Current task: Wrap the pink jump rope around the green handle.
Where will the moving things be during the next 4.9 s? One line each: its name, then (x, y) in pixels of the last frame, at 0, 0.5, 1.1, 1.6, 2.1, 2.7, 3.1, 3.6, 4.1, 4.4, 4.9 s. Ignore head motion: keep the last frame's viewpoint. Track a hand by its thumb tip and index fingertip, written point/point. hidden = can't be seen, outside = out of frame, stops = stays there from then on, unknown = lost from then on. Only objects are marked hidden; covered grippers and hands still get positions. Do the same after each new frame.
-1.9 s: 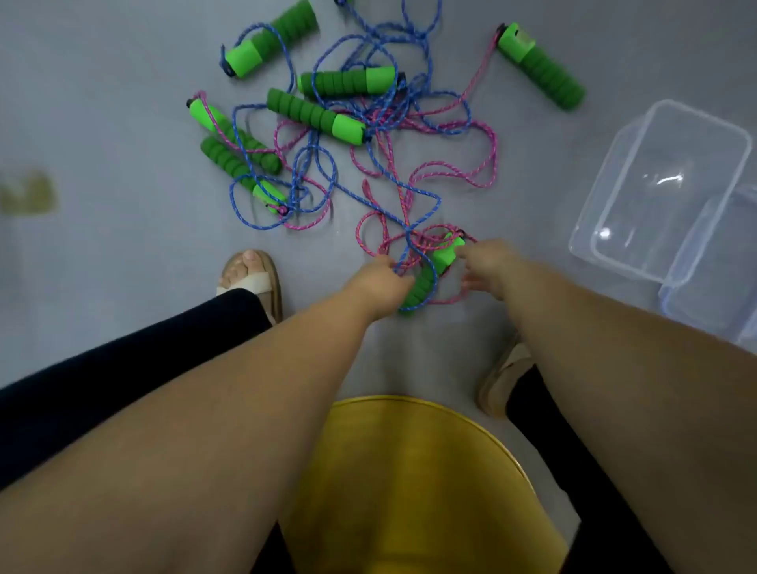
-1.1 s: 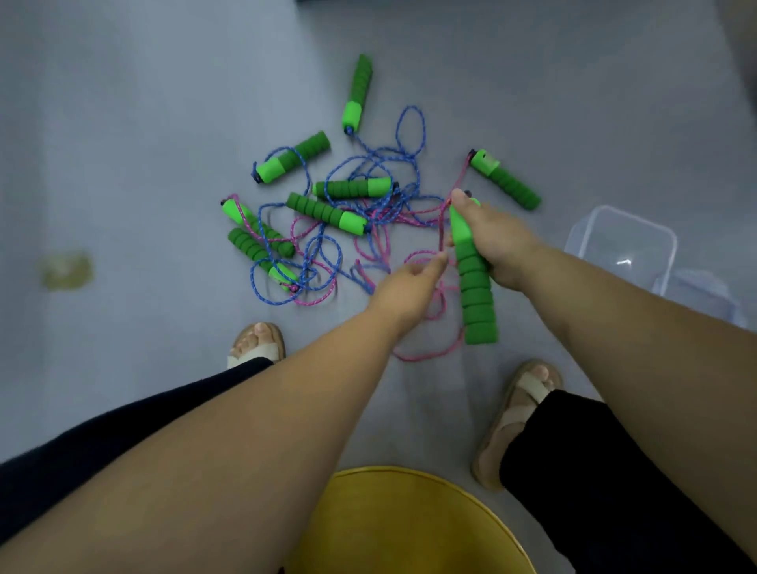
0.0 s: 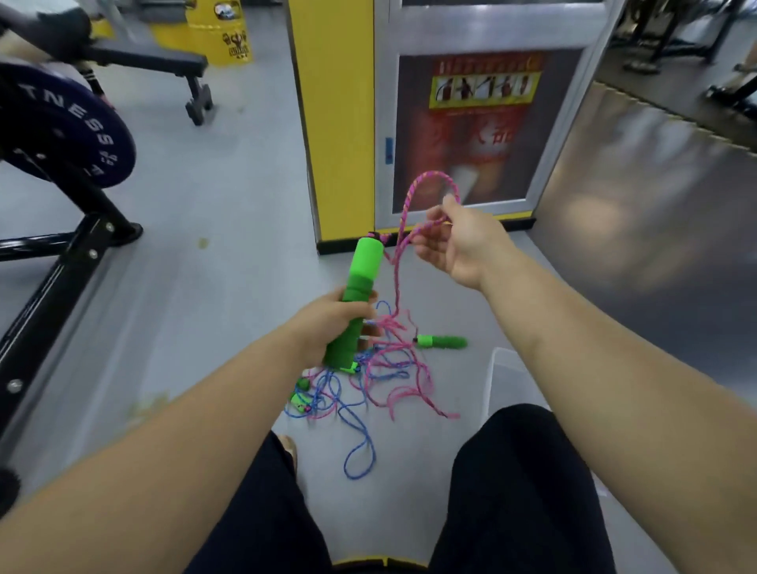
pink jump rope with green handles: (358, 293) (405, 245) (301, 295) (382, 326) (391, 306) (294, 300) (390, 302) (305, 225) (376, 315) (380, 289) (350, 260)
left hand: (377, 315)/(380, 301) (435, 267)/(424, 252) (327, 299)/(320, 305) (405, 335)/(394, 318) (414, 279)/(406, 282) (318, 283)/(315, 284) (418, 286)/(415, 284) (322, 203)/(323, 201) (392, 308)/(397, 300) (386, 263)/(382, 260) (350, 235)/(352, 233)
right hand: (447, 198)/(430, 216) (483, 173)/(459, 181) (447, 297)/(449, 303) (415, 236)/(408, 249) (434, 293)/(414, 296) (461, 305)/(464, 334) (456, 215)/(430, 230) (429, 349)/(432, 362) (420, 219)/(415, 234) (448, 288)/(440, 278) (430, 334)/(429, 358)

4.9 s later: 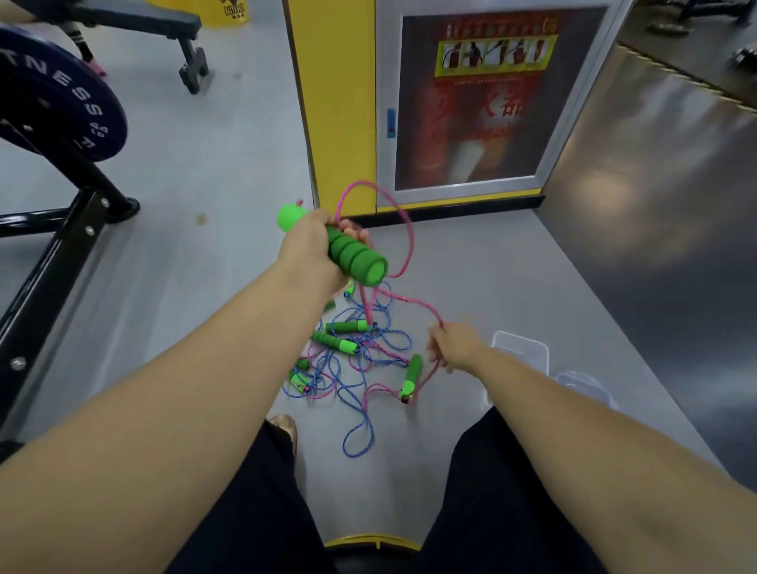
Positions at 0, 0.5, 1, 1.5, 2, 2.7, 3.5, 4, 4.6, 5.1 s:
pink jump rope with green handles: (343, 249) (390, 296) (395, 285) (392, 254) (379, 348) (411, 365) (368, 375) (319, 317) (363, 312) (378, 301)
left hand: (343, 223)/(343, 222) (431, 295)/(414, 282) (404, 254)/(402, 254) (402, 221)/(404, 220) (380, 317)/(372, 322) (435, 374)/(440, 361) (385, 388)/(396, 381) (332, 337)/(356, 332) (335, 314)/(343, 298) (391, 325)/(391, 308)
right hand: (427, 325)/(426, 349) (442, 174)/(435, 192) (434, 365)/(424, 364) (410, 341)/(402, 355) (460, 289)/(456, 308) (452, 269)/(433, 284) (434, 293)/(440, 311) (420, 301)/(415, 312) (371, 312)/(375, 302) (407, 313)/(407, 336)

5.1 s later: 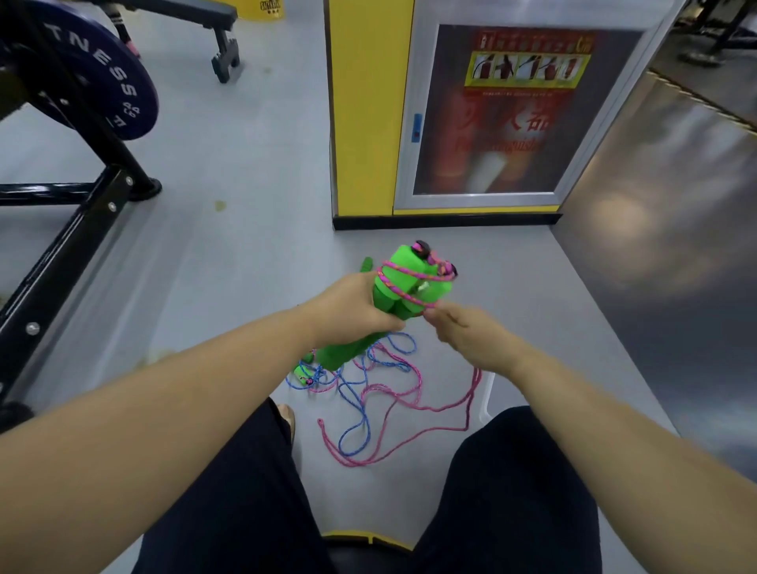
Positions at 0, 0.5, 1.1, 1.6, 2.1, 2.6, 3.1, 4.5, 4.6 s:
pink jump rope with green handles: (396, 298) (373, 290) (379, 303) (374, 290) (376, 300) (391, 308) (400, 291) (373, 314) (383, 333)
left hand: (407, 322)/(408, 306) (389, 312)/(387, 279) (401, 334)/(398, 293) (393, 308)/(388, 275) (393, 326)/(391, 276) (405, 346)/(417, 301) (408, 324)/(422, 285) (340, 313)/(363, 286) (352, 320)/(382, 300)
right hand: (423, 312)/(420, 335) (415, 315)/(433, 243) (406, 300)/(414, 290) (420, 300)/(415, 288) (424, 318)/(417, 326) (396, 312)/(400, 247) (399, 334)/(385, 317) (408, 327)/(402, 321) (403, 316)/(394, 309)

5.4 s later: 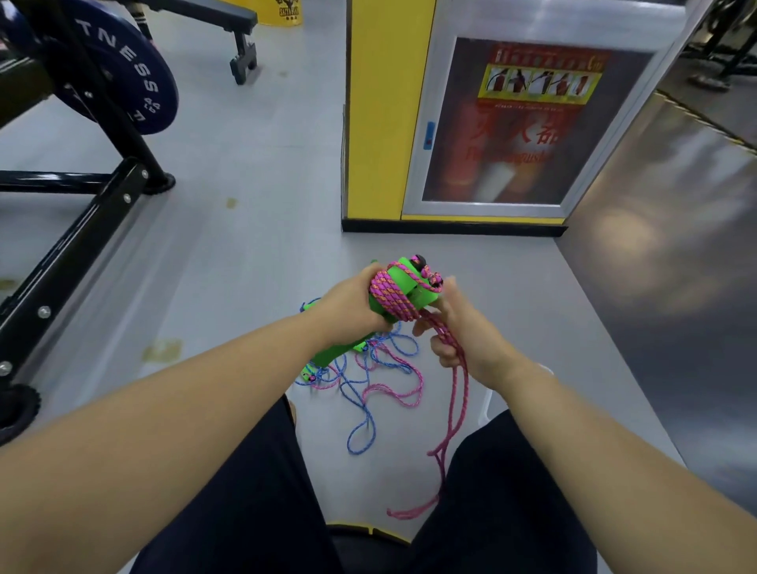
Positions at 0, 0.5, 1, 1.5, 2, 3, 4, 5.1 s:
pink jump rope with green handles: (390, 299) (394, 314) (392, 322) (386, 330) (396, 329) (377, 298) (407, 296) (407, 301)
left hand: (398, 327)/(397, 275) (413, 342)/(418, 304) (401, 352)/(414, 305) (394, 340)/(398, 343) (392, 367)/(395, 348) (367, 323)/(370, 261) (399, 330)/(417, 271) (401, 331)/(412, 264)
right hand: (429, 281)/(406, 312) (409, 291)/(403, 302) (413, 292)/(413, 308) (408, 296)/(417, 316) (420, 301)/(427, 321) (416, 341)/(421, 343) (428, 287)/(399, 268) (413, 311)/(411, 321)

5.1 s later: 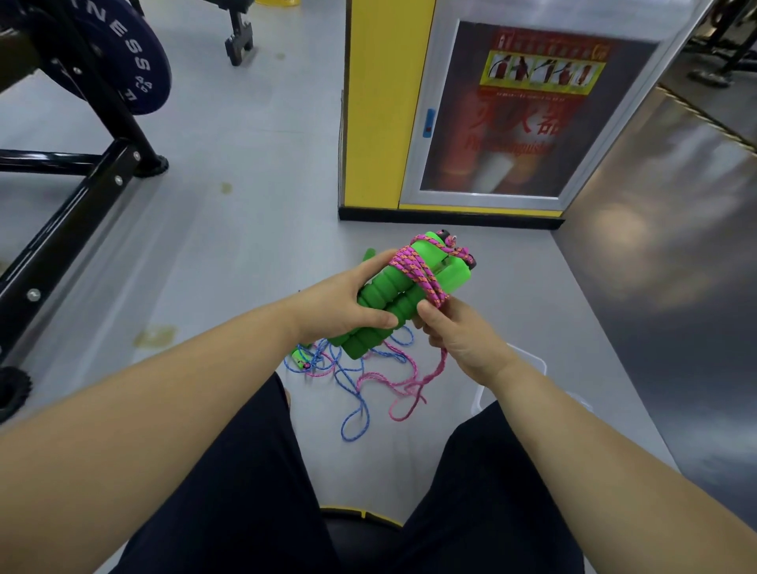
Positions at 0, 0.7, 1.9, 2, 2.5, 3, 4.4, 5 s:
pink jump rope with green handles: (405, 288) (433, 320) (427, 293) (409, 273) (415, 331) (437, 310) (400, 306) (406, 311)
left hand: (398, 318)/(411, 250) (403, 334)/(438, 279) (410, 329)/(415, 289) (402, 310)/(395, 268) (401, 337)/(400, 303) (425, 357)/(427, 319) (402, 317)/(396, 298) (420, 350)/(405, 307)
right hand: (410, 297)/(409, 308) (424, 277)/(419, 277) (449, 288)/(436, 295) (427, 329)/(422, 346) (394, 317)/(399, 300) (443, 318)/(448, 323) (405, 333)/(394, 312) (411, 340)/(415, 336)

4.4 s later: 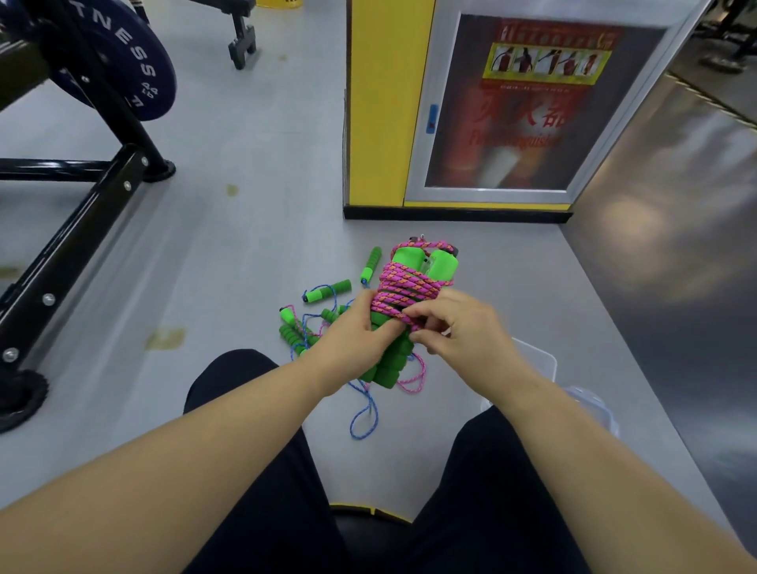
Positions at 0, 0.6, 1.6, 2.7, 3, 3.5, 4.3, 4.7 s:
pink jump rope with green handles: (405, 302) (411, 307) (402, 297) (408, 281) (408, 280) (404, 275) (407, 288) (416, 284)
left hand: (407, 313)/(400, 294) (425, 345)/(409, 302) (405, 304)/(412, 307) (417, 295)/(407, 275) (413, 286)/(408, 272) (412, 288)/(402, 276) (419, 298)/(404, 282) (420, 309)/(410, 276)
right hand: (409, 328)/(398, 307) (415, 335)/(420, 331) (420, 309)/(417, 306) (425, 312)/(431, 292) (434, 303)/(436, 289) (428, 291)/(431, 282) (433, 300)/(422, 297) (434, 299)/(433, 297)

